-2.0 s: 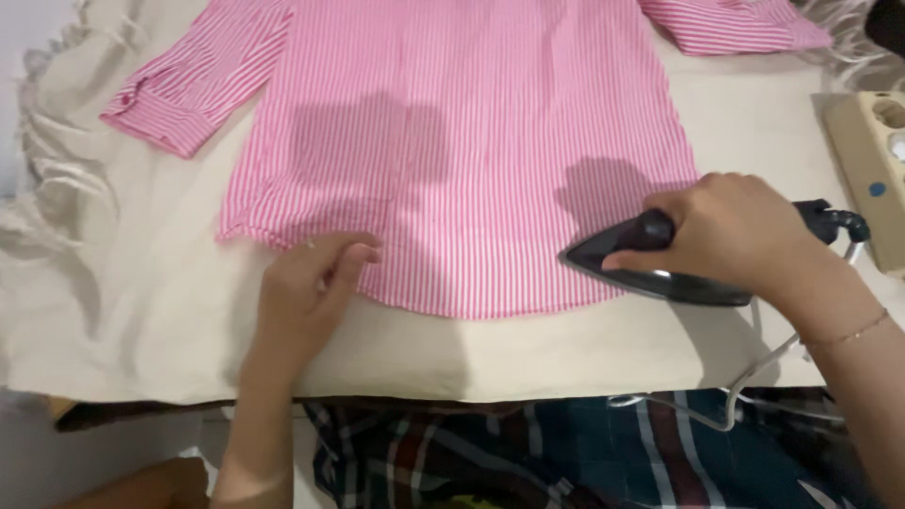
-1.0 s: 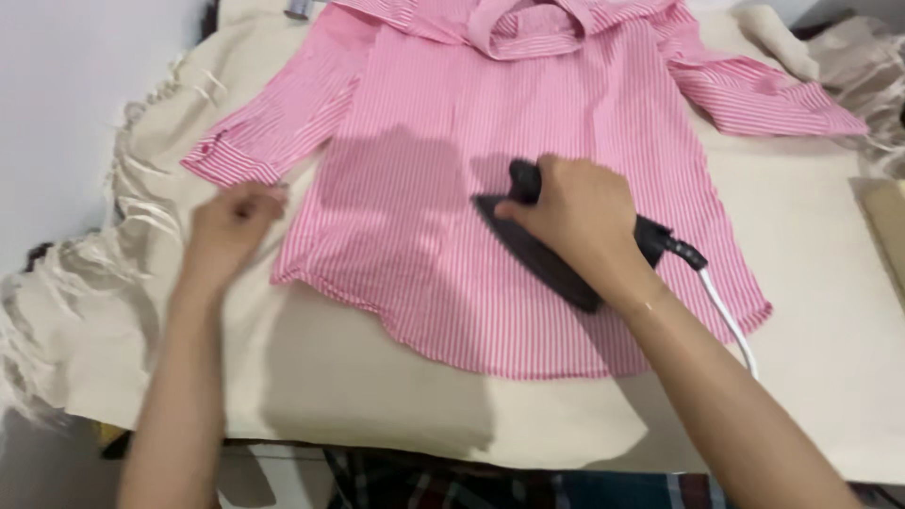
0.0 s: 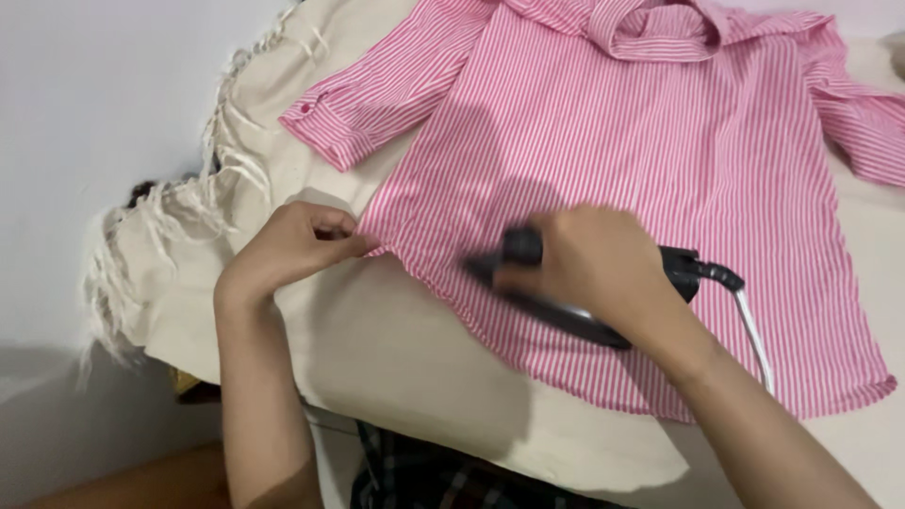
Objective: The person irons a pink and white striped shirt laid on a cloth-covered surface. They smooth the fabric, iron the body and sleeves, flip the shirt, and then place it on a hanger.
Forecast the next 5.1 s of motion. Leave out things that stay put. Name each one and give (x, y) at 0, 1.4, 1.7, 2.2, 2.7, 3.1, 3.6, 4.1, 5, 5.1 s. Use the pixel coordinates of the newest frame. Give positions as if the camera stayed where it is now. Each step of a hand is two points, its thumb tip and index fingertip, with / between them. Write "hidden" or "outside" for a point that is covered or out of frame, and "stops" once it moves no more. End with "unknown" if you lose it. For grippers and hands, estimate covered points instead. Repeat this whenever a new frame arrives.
pink and white striped shirt: (622, 177) (604, 184) (606, 185) (605, 188) (606, 181) (599, 180) (606, 185) (606, 185) (611, 169) (615, 170)
black clothes iron: (580, 283) (496, 282) (547, 345) (560, 312) (487, 250) (466, 242) (442, 246) (435, 242) (504, 166) (510, 159)
left hand: (370, 244)/(357, 253) (351, 243)/(344, 252) (344, 237)/(339, 251) (346, 243)/(337, 239) (334, 238)/(331, 245) (334, 239)/(332, 242) (298, 204)/(294, 243) (239, 181)/(257, 215) (365, 198)/(356, 208) (362, 200)/(355, 210)
right hand: (501, 283)/(544, 254) (415, 285)/(455, 249) (475, 361)/(515, 321) (486, 288)/(544, 281) (407, 243)/(440, 205) (392, 242)/(419, 198) (368, 250)/(388, 193) (358, 237)/(395, 201) (433, 125)/(481, 106) (438, 122)/(487, 104)

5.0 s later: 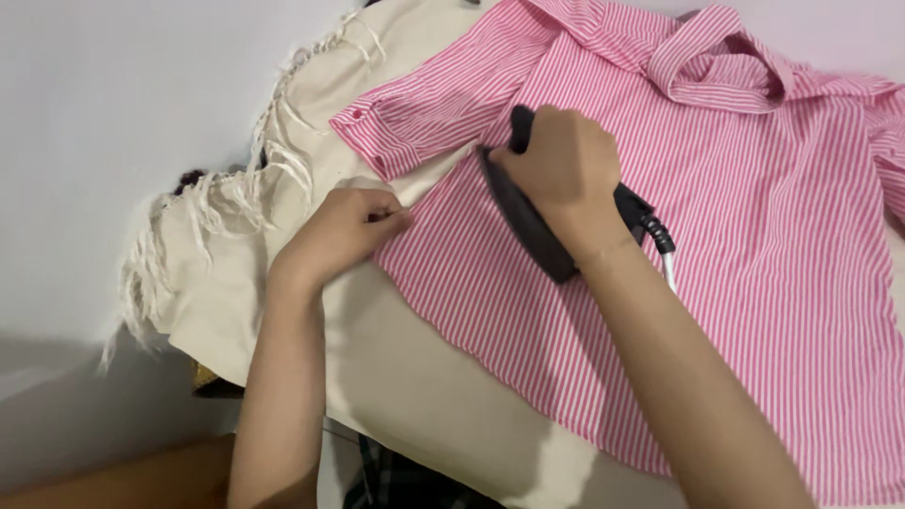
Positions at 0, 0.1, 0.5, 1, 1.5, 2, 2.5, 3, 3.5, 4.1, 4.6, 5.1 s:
pink and white striped shirt: (672, 226) (676, 228) (665, 236) (654, 212) (650, 227) (658, 229) (656, 230) (661, 234) (660, 229) (651, 231) (671, 222) (750, 266)
black clothes iron: (554, 205) (560, 198) (654, 411) (629, 232) (670, 383) (815, 412) (818, 359) (681, 429) (565, 340) (680, 450) outside outside
left hand: (409, 220)/(398, 229) (406, 222)/(396, 230) (419, 206)/(410, 217) (468, 142)/(455, 156) (460, 150)/(448, 164) (464, 156)/(448, 170) (461, 160)/(449, 164) (467, 158)/(451, 175) (467, 158)/(452, 176) (463, 155)/(449, 169) (485, 194)/(464, 183) (652, 332)/(660, 295)
right hand: (488, 156)/(538, 143) (493, 154)/(545, 141) (567, 387)/(628, 368) (570, 184)/(631, 176) (609, 339)/(668, 339) (764, 339)/(853, 358) (778, 303)/(865, 311) (635, 408)/(694, 398) (509, 350)/(547, 316) (611, 467)/(659, 432) outside outside

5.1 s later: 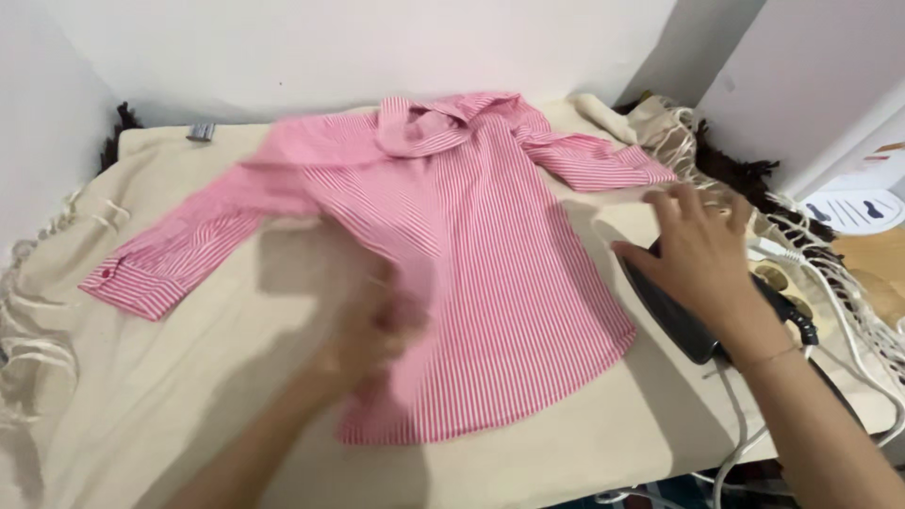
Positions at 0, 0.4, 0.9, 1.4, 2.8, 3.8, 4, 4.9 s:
pink and white striped shirt: (467, 247) (485, 285) (507, 314) (598, 347) (509, 364) (432, 320) (430, 317) (442, 319)
left hand: (419, 329)/(420, 298) (431, 276)/(416, 203) (520, 374)/(537, 335) (512, 260)/(539, 203) (191, 102)/(204, 45) (250, 291)/(230, 268) (212, 254)/(208, 242) (423, 206)/(401, 183)
right hand: (615, 250)/(653, 200) (534, 296)/(550, 270) (520, 259)/(504, 285) (700, 336)/(662, 313) (888, 196)/outside (459, 296)/(473, 243) (453, 298)/(466, 241) (436, 205)/(443, 177)

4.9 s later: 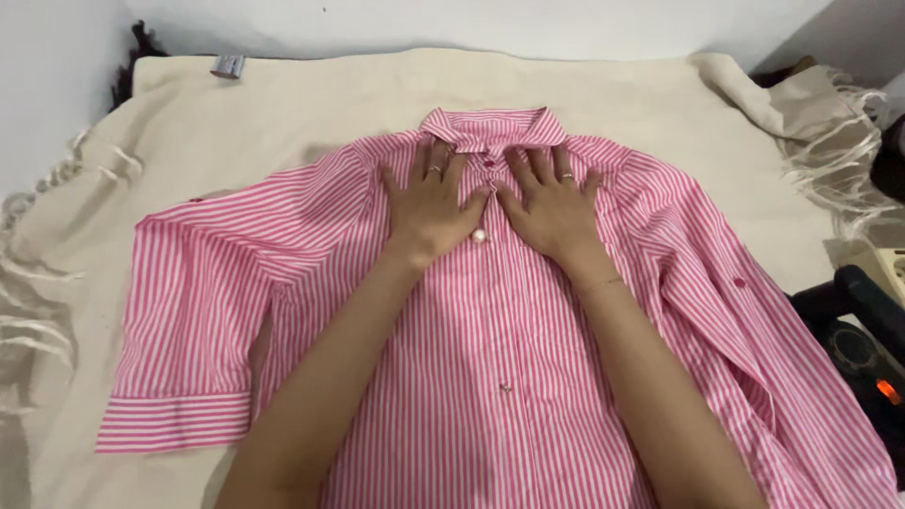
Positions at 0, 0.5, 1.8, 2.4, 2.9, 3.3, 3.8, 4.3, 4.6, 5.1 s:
pink and white striped shirt: (488, 339) (475, 323) (486, 334) (507, 355) (516, 369) (518, 388) (527, 379) (501, 405) (499, 380) (495, 370)
left hand: (483, 191)/(457, 152) (452, 234)/(431, 181) (608, 143)/(603, 133) (630, 259)/(625, 203) (671, 454)/(666, 357) (668, 360)/(689, 328) (703, 375)/(713, 308) outside outside outside
right hand: (500, 191)/(514, 149) (514, 195)/(542, 152) (671, 352)/(689, 309) (673, 368)/(710, 309) outside outside outside outside outside outside

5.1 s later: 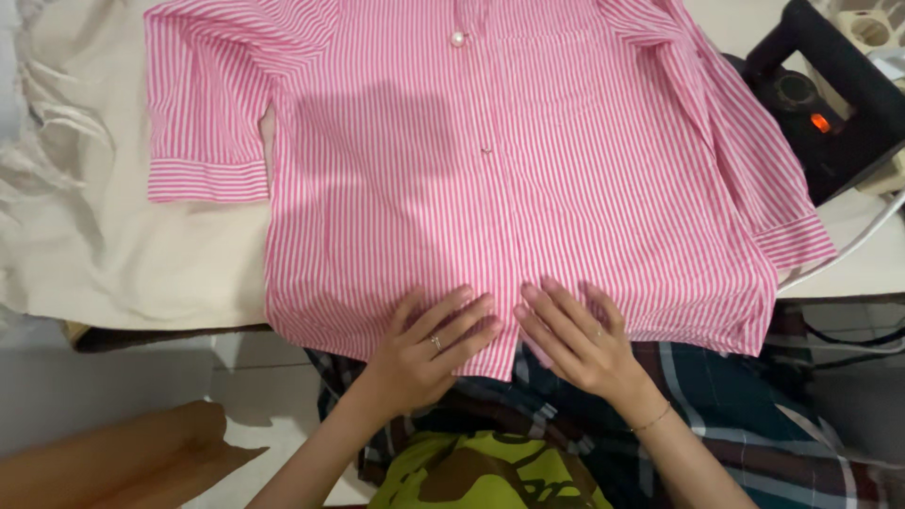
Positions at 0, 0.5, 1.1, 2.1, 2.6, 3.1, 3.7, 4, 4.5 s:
pink and white striped shirt: (488, 141) (482, 145) (470, 134) (458, 122) (473, 126) (468, 128) (474, 154) stops
black clothes iron: (813, 106) (813, 106) (813, 106) (813, 106) (813, 106) (813, 106) (812, 140) (838, 102) (719, 131)
left hand: (465, 350)/(497, 326) (491, 389)/(508, 341) (261, 276)/(243, 270) (224, 313)/(222, 314) (328, 137)/(323, 109) (457, 137)/(441, 70) (429, 51)/(425, 31) (426, 49)/(424, 34) (424, 38)/(426, 26)
right hand: (536, 330)/(524, 306) (511, 366)/(519, 352) (360, 269)/(346, 209) (359, 240)/(350, 166) (376, 267)/(344, 223) (491, 163)/(513, 88) (749, 72)/(812, 55) (804, 33)/(866, 42) (663, 67)/(704, 74)

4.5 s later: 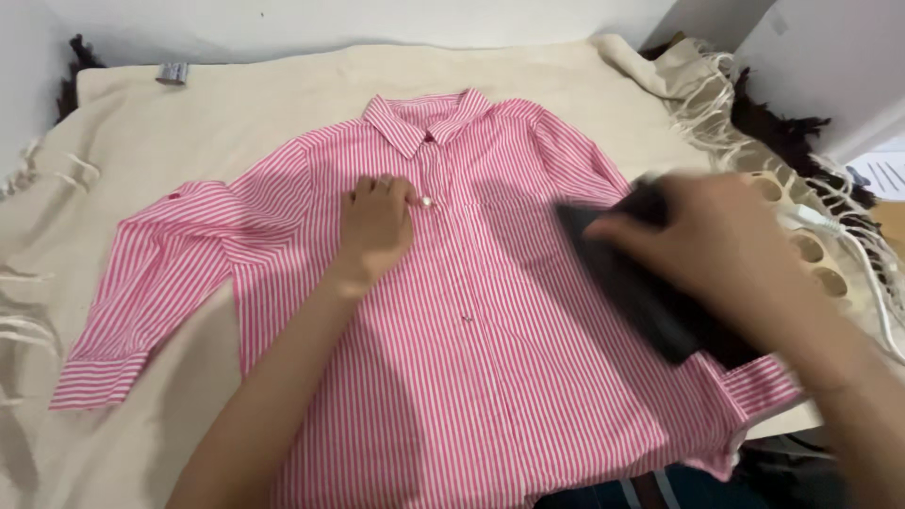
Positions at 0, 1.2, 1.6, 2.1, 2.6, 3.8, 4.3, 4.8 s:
black clothes iron: (672, 283) (526, 210) (494, 149) (555, 172) (533, 146) (559, 179) (531, 131) (533, 119)
left hand: (407, 209)/(408, 200) (376, 115)/(387, 97) (390, 108)/(396, 96) (441, 131)/(434, 117) (427, 115)/(426, 104) (426, 128)/(428, 105) (430, 128)/(449, 103) (444, 117)/(451, 117)
right hand: (617, 238)/(646, 238) (496, 229)/(553, 225) (452, 132)/(500, 130) (516, 158)/(565, 160) (487, 157)/(526, 142) (514, 180)/(560, 175) (490, 126)/(527, 111) (492, 102)/(532, 95)

